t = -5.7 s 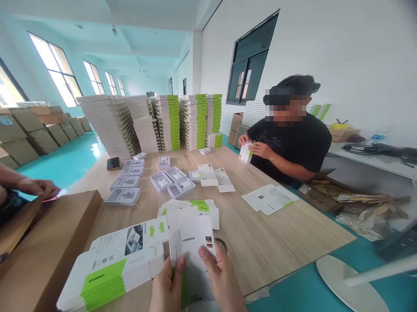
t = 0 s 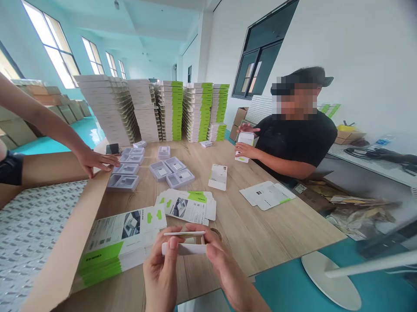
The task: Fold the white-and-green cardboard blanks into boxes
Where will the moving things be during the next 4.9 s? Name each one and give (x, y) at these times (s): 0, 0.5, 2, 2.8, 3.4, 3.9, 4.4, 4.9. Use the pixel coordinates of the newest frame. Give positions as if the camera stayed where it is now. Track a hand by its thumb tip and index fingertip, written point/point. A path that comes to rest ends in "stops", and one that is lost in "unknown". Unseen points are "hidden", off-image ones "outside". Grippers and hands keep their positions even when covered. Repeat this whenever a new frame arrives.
white-and-green cardboard box: (186, 244) (179, 240) (190, 236) (195, 234) (198, 234) (196, 236) (195, 234) (191, 242)
left hand: (173, 238)/(182, 243) (165, 231)/(173, 235) (177, 232)/(167, 236) (185, 221)/(187, 221) (184, 222)/(188, 222) (180, 226)/(186, 229) (182, 229)/(187, 225) (160, 217)/(173, 214)

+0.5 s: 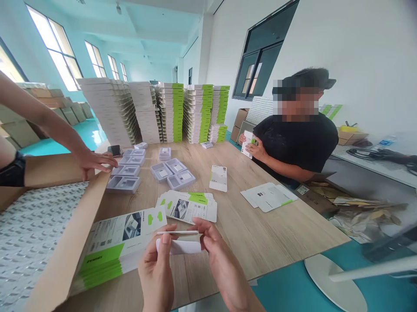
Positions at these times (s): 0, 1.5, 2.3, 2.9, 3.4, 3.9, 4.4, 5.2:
white-and-green cardboard box: (180, 242) (191, 237) (195, 235) (198, 235) (196, 237) (196, 235) (192, 243) (190, 263)
left hand: (166, 232)/(174, 236) (178, 233)/(167, 237) (186, 222)/(188, 223) (185, 223)/(189, 223) (180, 227)/(187, 230) (182, 230)/(187, 227) (161, 218)/(174, 215) (164, 224)/(177, 236)

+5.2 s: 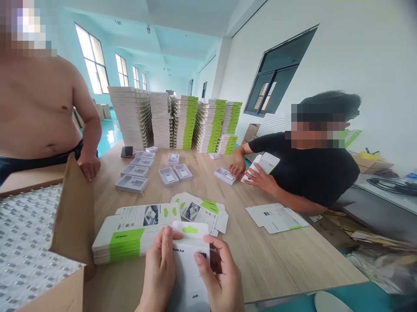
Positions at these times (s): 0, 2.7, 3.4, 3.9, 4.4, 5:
white-and-green cardboard box: (190, 269) (204, 169) stops
white-and-green cardboard box: (138, 225) (200, 239) (191, 272) (190, 272) (192, 264) (189, 274)
left hand: (169, 224)/(179, 240) (180, 245)/(185, 240) unknown
right hand: (198, 251)/(202, 241) (223, 245)/(210, 244) (202, 248)/(212, 252) (200, 237)/(205, 216) (203, 239)/(194, 236) (199, 259)/(202, 234)

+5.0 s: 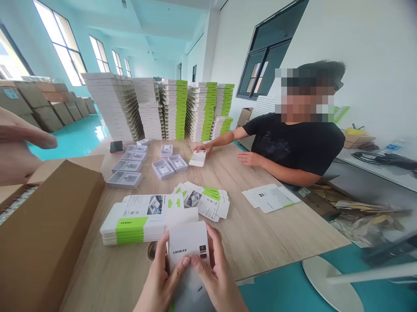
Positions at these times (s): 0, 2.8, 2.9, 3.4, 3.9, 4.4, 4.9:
white-and-green cardboard box: (189, 264) (203, 289) (198, 294) (187, 291) (193, 289) (191, 288) (190, 287)
right hand: (198, 248)/(200, 223) (194, 267)/(192, 253) (204, 272)/(197, 239) (210, 263)/(198, 273) (208, 260)/(202, 239) (199, 260)/(197, 258) (202, 260)/(198, 273)

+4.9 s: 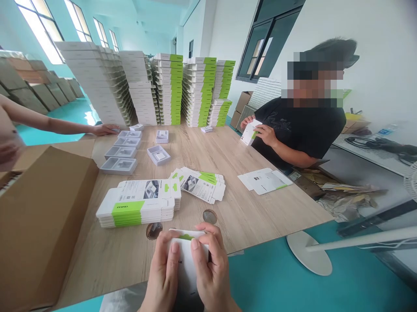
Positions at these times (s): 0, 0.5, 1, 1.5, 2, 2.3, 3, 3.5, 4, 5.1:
white-and-green cardboard box: (187, 262) (178, 247) (168, 244) (174, 238) (164, 241) (169, 233) (170, 228) (172, 225) (177, 221) (184, 220)
left hand: (174, 238)/(177, 236) (166, 218)/(170, 228) (165, 215)/(170, 220) (180, 229)/(177, 226) (159, 224)/(167, 232) (163, 211)/(167, 224) (162, 211)/(166, 222) (163, 211)/(168, 215) (165, 210)/(172, 213) (170, 212)/(181, 207)
right hand: (199, 238)/(195, 250) (197, 233)/(188, 233) (195, 225)/(187, 229) (216, 208)/(208, 214) (198, 218)/(193, 227) (196, 211)/(192, 217) (195, 211)/(192, 218) (194, 207)/(193, 210) (201, 209)/(197, 204) (203, 203)/(193, 208)

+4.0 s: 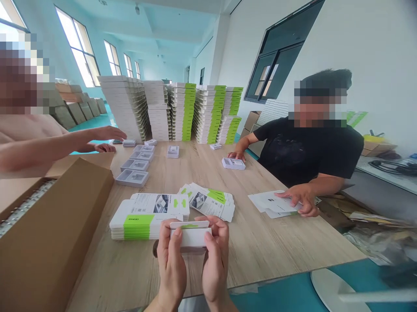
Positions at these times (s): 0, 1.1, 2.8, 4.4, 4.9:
white-and-green cardboard box: (191, 237) (196, 236) (208, 187) (196, 161) (196, 161)
white-and-green cardboard box: (149, 211) (149, 211) (149, 211) (209, 247) (201, 275)
left hand: (176, 225)/(181, 230) (181, 228)/(191, 224) unknown
right hand: (211, 228)/(206, 223) (213, 222)/(203, 227) (213, 188)/(210, 190) (235, 240)/(231, 227) (211, 258)/(216, 260)

